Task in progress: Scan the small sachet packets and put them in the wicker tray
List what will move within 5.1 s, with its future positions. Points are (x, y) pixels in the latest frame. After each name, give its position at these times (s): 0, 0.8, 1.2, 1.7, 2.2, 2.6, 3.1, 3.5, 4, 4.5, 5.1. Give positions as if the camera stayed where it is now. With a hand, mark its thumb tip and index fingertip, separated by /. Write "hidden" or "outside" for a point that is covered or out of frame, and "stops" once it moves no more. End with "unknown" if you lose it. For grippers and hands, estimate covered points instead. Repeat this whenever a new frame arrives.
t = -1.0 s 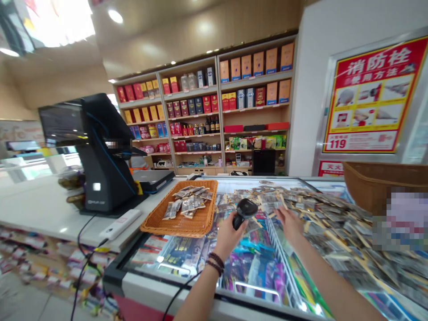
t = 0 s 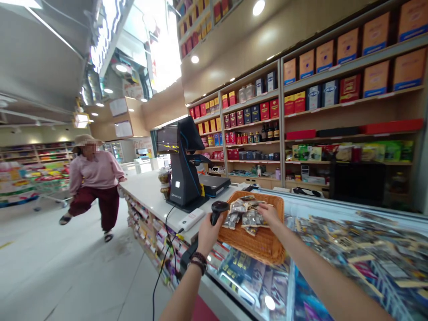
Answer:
black handheld barcode scanner: (219, 209) (317, 237) (324, 246) (347, 260) (347, 259) (287, 211) (226, 204) (233, 209) (322, 229) (337, 247) (329, 245)
small clear sachet packet: hidden hidden (372, 263) (376, 266) (380, 264) (331, 228) (255, 199) hidden hidden hidden hidden
heap of sachet packets: (364, 245) (364, 245) (364, 245) (364, 245) (364, 245) (364, 245) (364, 245) (364, 245) outside outside (422, 270)
left hand: (222, 214)/(219, 219) (323, 251)/(315, 252) (333, 260)/(324, 265) (350, 276)/(340, 279) (352, 277)/(343, 278) (291, 224)/(286, 225) (229, 210)/(227, 213) (237, 217)/(233, 221) (327, 245)/(318, 247) (344, 262)/(334, 264) (337, 260)/(329, 262)

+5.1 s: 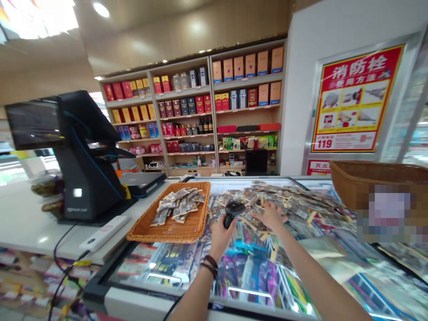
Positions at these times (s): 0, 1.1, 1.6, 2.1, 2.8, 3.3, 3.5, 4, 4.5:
black handheld barcode scanner: (233, 210) (229, 209) (228, 210) (228, 209) (189, 194) (184, 202) (182, 205) (235, 209) (233, 210)
small clear sachet packet: hidden hidden (243, 207) (244, 206) (215, 188) hidden hidden hidden hidden
left hand: (236, 218)/(233, 222) (233, 218)/(230, 222) (230, 220)/(227, 223) (230, 221)/(227, 222) (192, 203)/(191, 209) unknown

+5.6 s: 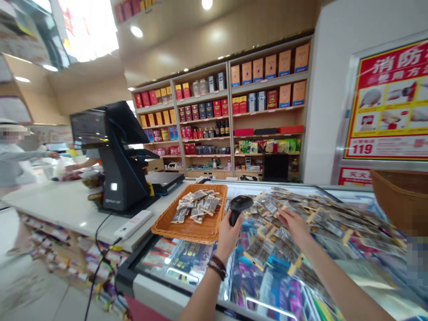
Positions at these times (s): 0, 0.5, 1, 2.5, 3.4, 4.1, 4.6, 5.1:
black handheld barcode scanner: (239, 205) (183, 194) (179, 201) (249, 213) (251, 213) (196, 190) (190, 199) (244, 200)
small clear sachet packet: (269, 207) (214, 192) hidden hidden hidden hidden hidden hidden
small clear sachet packet: hidden hidden hidden (274, 208) (267, 219) (229, 192) hidden hidden
left hand: (243, 213)/(239, 221) (187, 199)/(185, 206) (187, 206)/(185, 214) (253, 221)/(249, 227) (253, 222)/(249, 228) (199, 195)/(196, 204) (193, 205)/(191, 212) (249, 208)/(244, 214)
right hand: (274, 208)/(279, 210) (218, 193)/(222, 195) (230, 195)/(232, 188) (273, 214)/(275, 215) (270, 219)/(270, 215) (231, 191)/(232, 191) (241, 197)/(239, 191) (292, 214)/(292, 212)

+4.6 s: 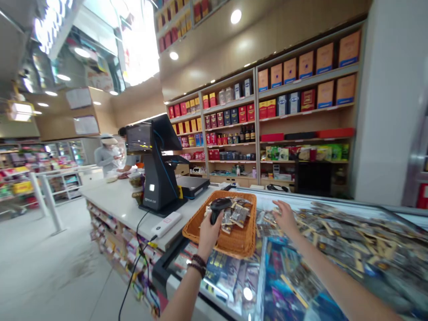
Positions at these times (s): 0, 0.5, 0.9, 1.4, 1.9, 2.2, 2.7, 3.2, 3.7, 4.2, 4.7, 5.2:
black handheld barcode scanner: (219, 206) (281, 214) (288, 227) (297, 232) (294, 231) (293, 230) (237, 195) (212, 205) (264, 212) (290, 231) (290, 231) (296, 236)
heap of sachet packets: (331, 234) (331, 234) (331, 234) (331, 234) (331, 234) (331, 234) (331, 234) (331, 234) (368, 267) (351, 241) (357, 238) (357, 238)
small clear sachet packet: hidden hidden (352, 254) (319, 227) (306, 220) (306, 220) (267, 201) hidden hidden hidden hidden hidden
left hand: (223, 213)/(220, 220) (288, 225)/(281, 231) (295, 239)/(289, 243) (302, 246)/(297, 247) (298, 245)/(293, 247) (298, 244)/(292, 246) (240, 202)/(238, 208) (215, 211)/(213, 215) (268, 224)/(264, 227) (294, 243)/(289, 244) (293, 244)/(288, 245) (300, 251)/(293, 248)
right hand: (273, 210)/(271, 203) (347, 241)/(345, 237) (342, 251)/(349, 246) (323, 230)/(324, 229) (312, 225)/(308, 221) (313, 225)/(311, 220) (272, 195)/(276, 195) (253, 204)/(254, 198) (357, 315)/(317, 246) (314, 254)/(316, 238) (315, 241)/(317, 232) (328, 234)/(324, 240)

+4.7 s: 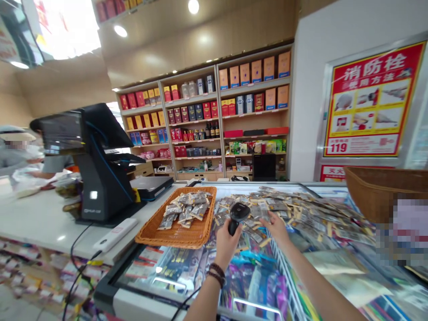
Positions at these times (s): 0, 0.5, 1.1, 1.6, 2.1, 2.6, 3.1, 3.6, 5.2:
black handheld barcode scanner: (239, 214) (242, 217) (244, 218) (223, 204) (160, 204) (178, 209) (233, 214) (237, 218) (211, 203)
small clear sachet packet: (262, 211) (261, 213) (261, 215) (256, 203) (195, 199) hidden hidden hidden hidden
small clear sachet packet: hidden hidden hidden hidden hidden hidden hidden (261, 226) (247, 207)
left hand: (240, 224)/(238, 226) (244, 228)/(241, 228) (244, 229)/(242, 231) (224, 214)/(223, 217) (163, 210)/(163, 214) (180, 216)/(179, 224) (236, 222)/(234, 227) (240, 229)/(237, 232) (213, 211)/(212, 219)
right hand: (258, 218)/(261, 211) (264, 211)/(263, 216) (261, 210)/(264, 218) (259, 203)/(261, 211) (199, 200)/(201, 200) (241, 211)/(237, 207) (255, 237)/(260, 233) (261, 229)/(262, 223) (250, 209)/(254, 208)

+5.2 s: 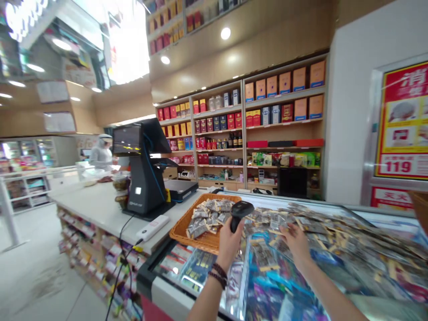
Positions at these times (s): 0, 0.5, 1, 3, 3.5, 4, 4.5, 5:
black handheld barcode scanner: (241, 211) (182, 210) (226, 210) (230, 205) (177, 212) (209, 211) (267, 224) (275, 230)
small clear sachet packet: (276, 222) (211, 218) hidden hidden hidden hidden hidden hidden
small clear sachet packet: hidden hidden hidden hidden hidden hidden (295, 240) (314, 234)
left hand: (243, 219)/(241, 227) (185, 216)/(183, 224) (229, 218)/(225, 227) (233, 211)/(230, 220) (181, 217)/(179, 225) (213, 217)/(210, 226) (271, 232)/(266, 237) (278, 241)/(273, 246)
right hand: (280, 225)/(285, 225) (218, 220)/(216, 213) (275, 224)/(272, 222) unknown

